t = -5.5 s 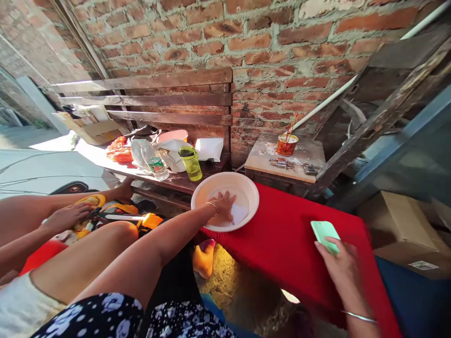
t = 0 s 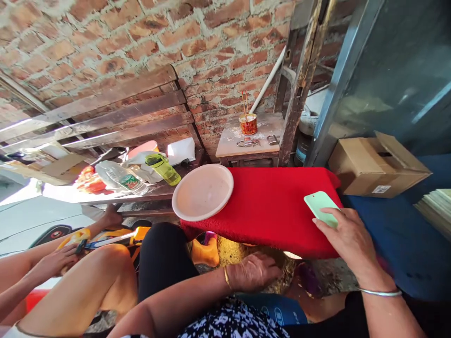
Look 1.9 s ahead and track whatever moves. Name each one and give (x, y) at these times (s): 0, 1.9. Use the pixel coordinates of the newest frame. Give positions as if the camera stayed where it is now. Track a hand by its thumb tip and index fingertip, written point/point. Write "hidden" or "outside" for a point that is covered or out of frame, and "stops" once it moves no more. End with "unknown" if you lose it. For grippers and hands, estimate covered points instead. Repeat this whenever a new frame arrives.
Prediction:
mint green scrub brush: (323, 208) (337, 180)
left hand: (275, 280)/(278, 277) (222, 215)/(215, 186)
right hand: (318, 218)/(320, 211) (322, 179)/(330, 183)

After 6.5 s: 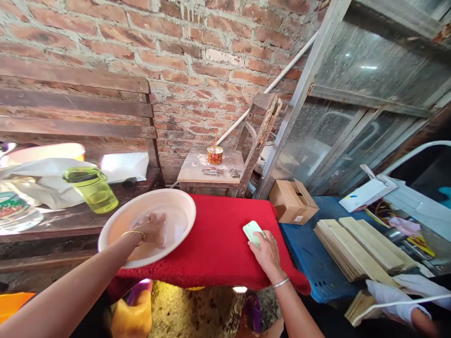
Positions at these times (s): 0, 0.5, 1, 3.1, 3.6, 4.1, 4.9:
mint green scrub brush: (254, 233) (288, 242) (273, 249) (217, 255) (206, 251) (207, 244) (278, 236)
right hand: (252, 242)/(252, 234) (281, 245)/(285, 241) (269, 257)/(271, 253) (212, 265)/(220, 255) (198, 261)/(208, 254) (198, 250)/(209, 244) (268, 234)/(278, 238)

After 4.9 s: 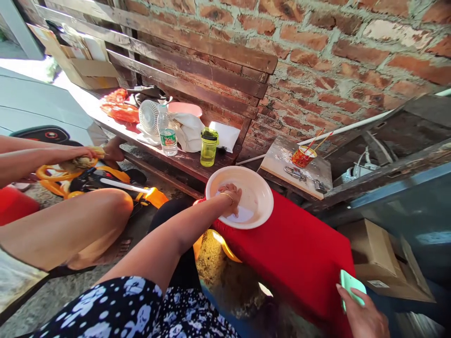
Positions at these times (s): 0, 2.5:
mint green scrub brush: (353, 289) (309, 240)
right hand: (341, 278)/(348, 288) (300, 239)/(304, 241)

